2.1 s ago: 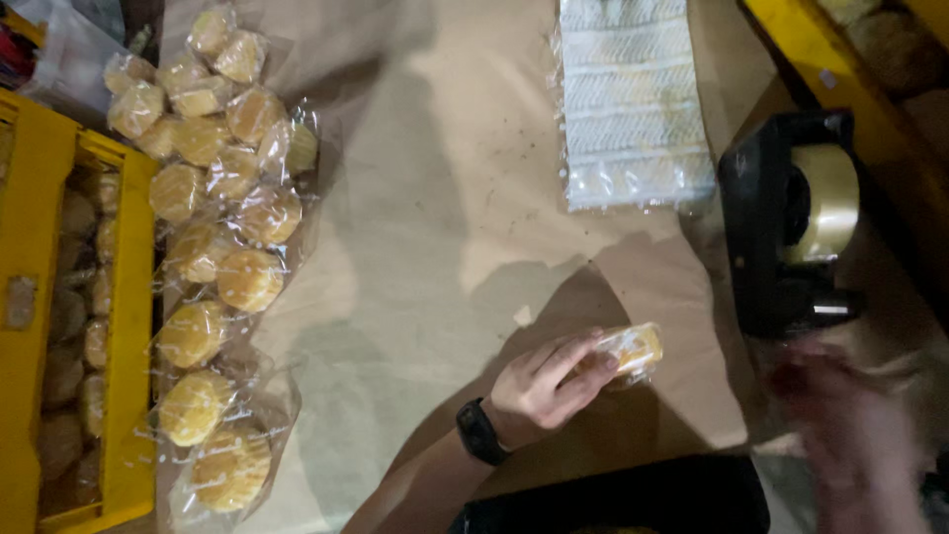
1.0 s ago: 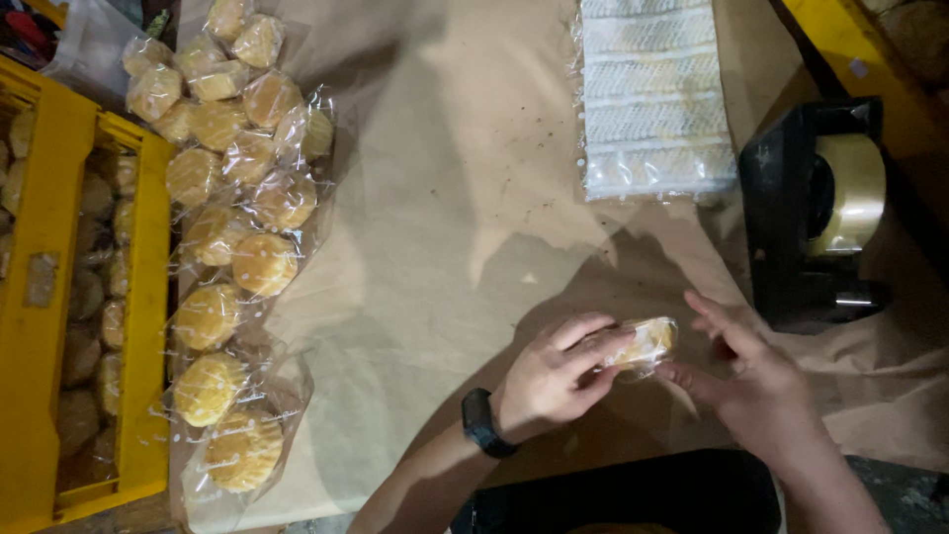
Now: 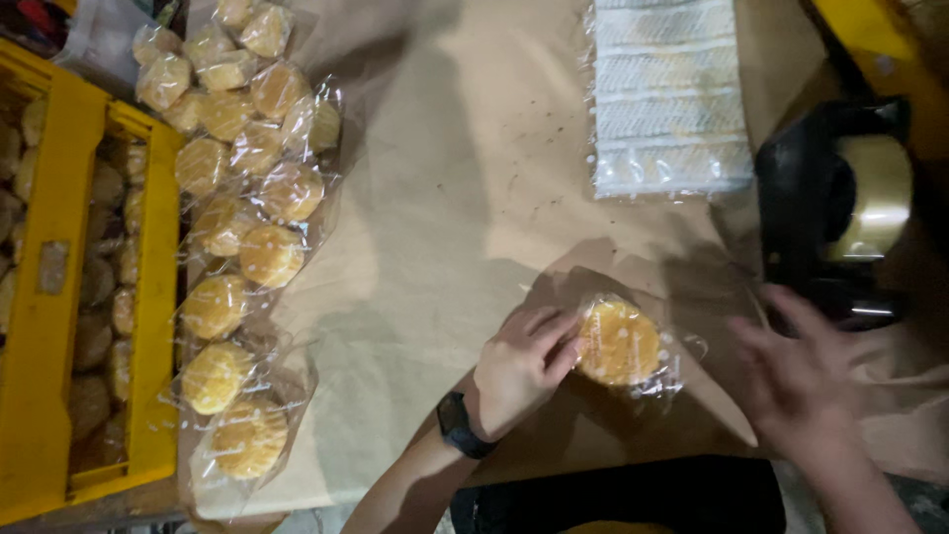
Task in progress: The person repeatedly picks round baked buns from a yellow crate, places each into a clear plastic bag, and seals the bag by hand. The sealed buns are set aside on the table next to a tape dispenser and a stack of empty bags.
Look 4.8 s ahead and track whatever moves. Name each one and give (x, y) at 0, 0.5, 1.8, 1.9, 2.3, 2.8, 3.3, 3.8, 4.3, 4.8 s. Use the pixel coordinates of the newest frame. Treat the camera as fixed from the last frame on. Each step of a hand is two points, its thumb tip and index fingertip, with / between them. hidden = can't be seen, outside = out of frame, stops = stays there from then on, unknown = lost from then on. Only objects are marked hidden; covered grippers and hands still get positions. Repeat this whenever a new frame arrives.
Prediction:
golden bun in clear bag: (617, 343) (616, 341) (656, 349) (651, 345) (656, 353) (671, 347) (670, 343) (668, 338) (664, 332) (634, 326)
left hand: (576, 338)/(571, 309) (583, 360)/(555, 347) (656, 365)/(654, 313) (648, 360)/(629, 296) (640, 345)/(647, 327) (622, 373)/(654, 363) (649, 382)/(673, 368) (637, 374)/(662, 356) (633, 374)/(657, 343) (606, 330)/(594, 288)
right hand: (749, 360)/(738, 323) (743, 340)/(752, 303) (683, 370)/(691, 344) (681, 366)/(695, 321) (688, 350)/(678, 334) (713, 361)/(703, 356) (860, 276)/(874, 281) (779, 357)/(760, 363) (669, 368)/(661, 365) (694, 331)/(742, 322)

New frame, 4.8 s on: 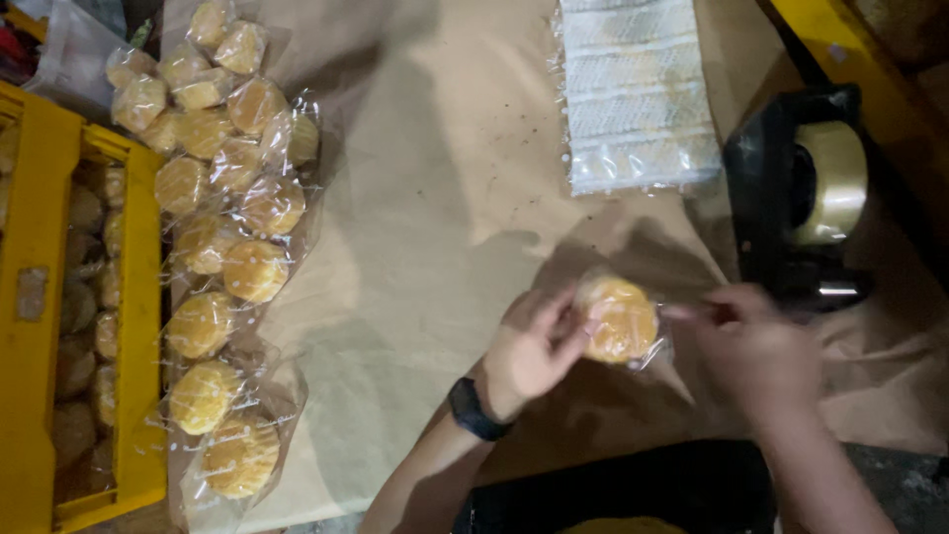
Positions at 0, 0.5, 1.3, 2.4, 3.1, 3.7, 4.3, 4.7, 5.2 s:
golden bun in clear bag: (617, 319) (626, 303) (615, 288) (629, 316) (614, 315) (632, 309) stops
left hand: (590, 324)/(576, 284) (609, 323)/(598, 265) (595, 313)/(590, 285) (605, 352)/(612, 319) (607, 310)/(613, 287) (608, 339)/(616, 320) (603, 342)/(613, 325) (602, 356)/(630, 335) (619, 352)/(628, 302)
right hand: (677, 321)/(722, 310) (646, 356)/(655, 334) (639, 319)/(655, 274) (646, 347)/(654, 310) (638, 309)/(637, 275) (775, 265)/(780, 257) (883, 339)/(870, 332) (659, 339)/(657, 347) (656, 341)/(672, 317)

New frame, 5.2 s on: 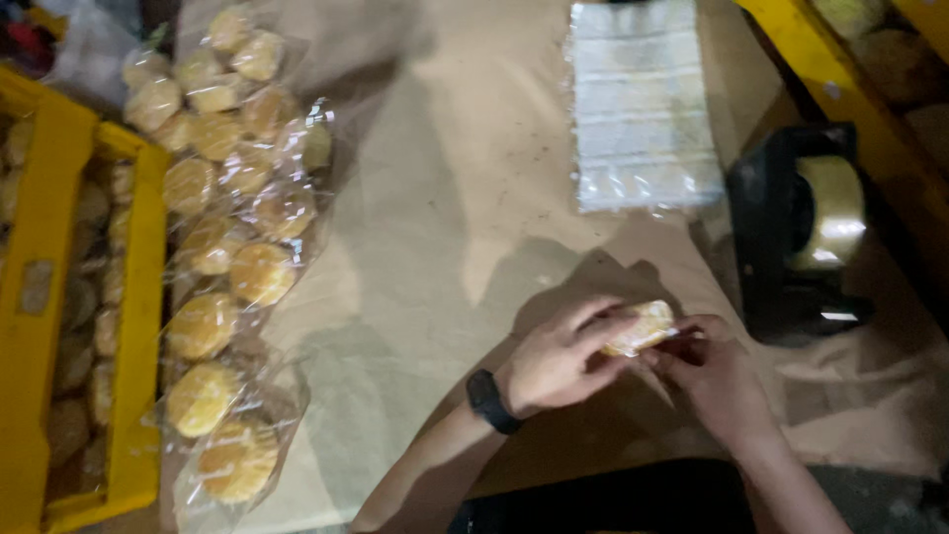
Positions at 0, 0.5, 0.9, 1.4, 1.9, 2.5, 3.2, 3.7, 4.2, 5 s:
golden bun in clear bag: (639, 328) (456, 228) (294, 29) stops
golden bun in clear bag: (261, 273) (261, 273) (266, 272) (360, 264) (433, 247) (526, 250) (530, 275) (551, 305) (562, 296) (559, 309)
left hand: (622, 365)/(633, 316) (438, 225)/(436, 212) (259, 224)/(224, 195) (432, 310)/(416, 272) (414, 287)/(408, 276) (495, 236)/(474, 216) (511, 189)/(485, 174) (517, 229)/(512, 209) (567, 346)/(556, 260) (574, 362)/(506, 303)
right hand: (657, 356)/(672, 333) (689, 306)/(703, 307) (688, 298)/(707, 299) (710, 329)/(722, 326) (703, 328)/(718, 319) (658, 331)/(661, 310) (508, 272)/(510, 243) (567, 250)/(552, 224) (537, 239)/(531, 225) (592, 348)/(569, 316)

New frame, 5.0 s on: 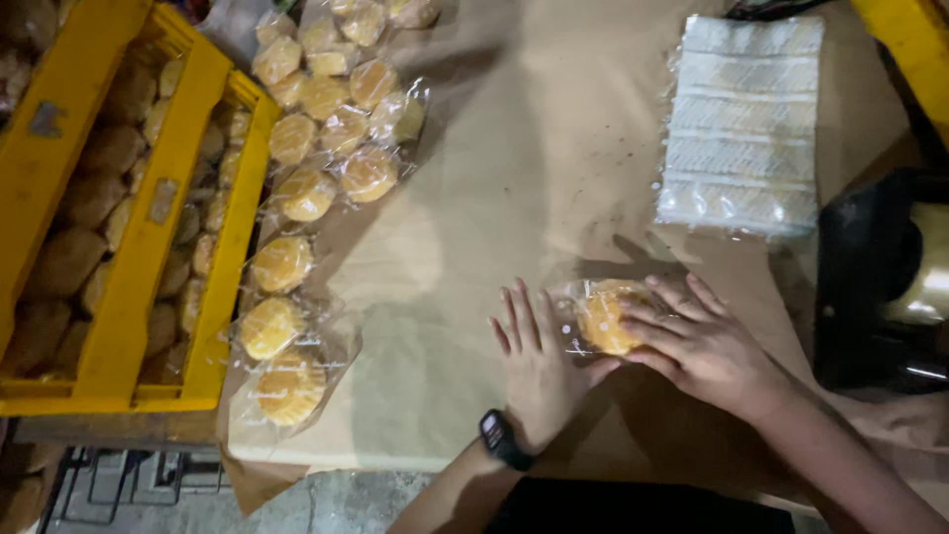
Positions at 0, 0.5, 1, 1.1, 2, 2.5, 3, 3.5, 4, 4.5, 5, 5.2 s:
golden bun in clear bag: (612, 314) (614, 290) (609, 284) (609, 285) (609, 288) (628, 285) (657, 361) (652, 351) (652, 352) (665, 347) stops
left hand: (619, 368)/(563, 296) (608, 327)/(608, 290) (609, 322)/(617, 286) (610, 323)/(615, 290) (611, 330)/(608, 284) (607, 270)/(605, 249) (625, 385)/(624, 358) (648, 361)/(634, 355) (644, 337)/(654, 329) (633, 367)/(650, 356) stops
right hand: (640, 358)/(624, 322) (918, 367)/(935, 357) outside/(948, 392) (923, 424)/(910, 414) (634, 331)/(660, 304) (643, 317)/(643, 309) (684, 397)/(696, 367) (674, 380)/(685, 361) (684, 345)/(678, 336) (778, 344)/(776, 340) (935, 373)/outside (932, 431)/(910, 426)

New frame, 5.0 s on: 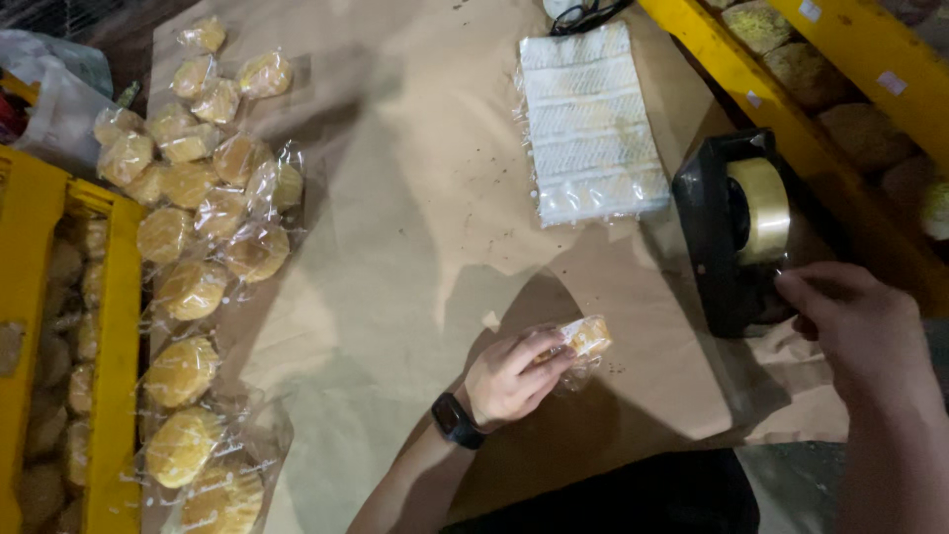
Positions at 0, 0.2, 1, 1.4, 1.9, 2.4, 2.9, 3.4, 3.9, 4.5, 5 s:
golden bun in clear bag: (583, 338) (581, 338) (582, 337) (531, 336) (563, 333) (565, 346) (572, 357) (563, 361) (561, 359) (572, 355) (570, 350)
left hand: (558, 370)/(570, 355) (557, 369)/(572, 354) (559, 367)/(568, 340) (500, 314)/(481, 298) (553, 363)/(542, 307) (547, 373)/(531, 321) (551, 386)/(534, 356) (570, 412)/(565, 387) (553, 354)/(556, 331) (553, 387)/(562, 364) (548, 384)/(562, 367)
right hand: (798, 292)/(809, 286) (814, 342)/(799, 342) (598, 367)/(606, 345) (633, 355)/(641, 352) (606, 355)/(614, 301) (613, 363)/(617, 323) (591, 383)/(610, 332) (594, 395)/(592, 368) (579, 345)/(578, 318) (629, 332)/(623, 326) (785, 288)/(796, 287)

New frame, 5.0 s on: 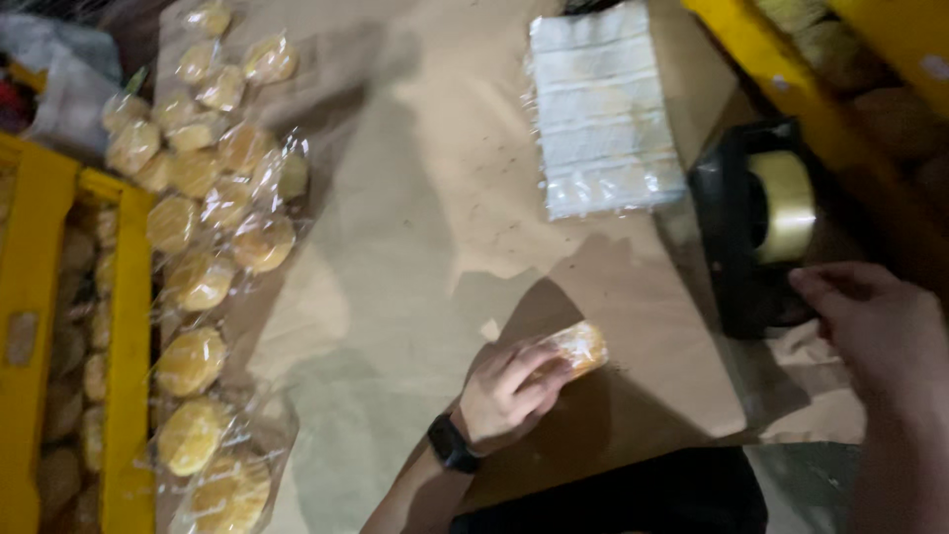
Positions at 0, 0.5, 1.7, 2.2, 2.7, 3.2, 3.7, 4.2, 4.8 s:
golden bun in clear bag: (577, 349) (584, 348) (399, 251) (206, 101) (206, 101) hidden hidden hidden hidden
golden bun in clear bag: (262, 240) (262, 240) (262, 240) (264, 240) (434, 297) (527, 366) stops
left hand: (553, 382)/(568, 366) (569, 386)/(581, 368) (388, 226)/(375, 228) (280, 226)/(239, 195) (456, 321)/(418, 280) (555, 427)/(514, 371) (534, 411)/(524, 369) (522, 391)/(514, 372) (588, 508)/(586, 450)
right hand: (807, 286)/(819, 285) (672, 390)/(658, 389) (654, 354)/(671, 338) (651, 348)/(661, 337) (656, 363)/(667, 350) (615, 357)/(624, 316) (614, 338)/(616, 316) (608, 350)/(601, 352) (612, 394)/(600, 379)

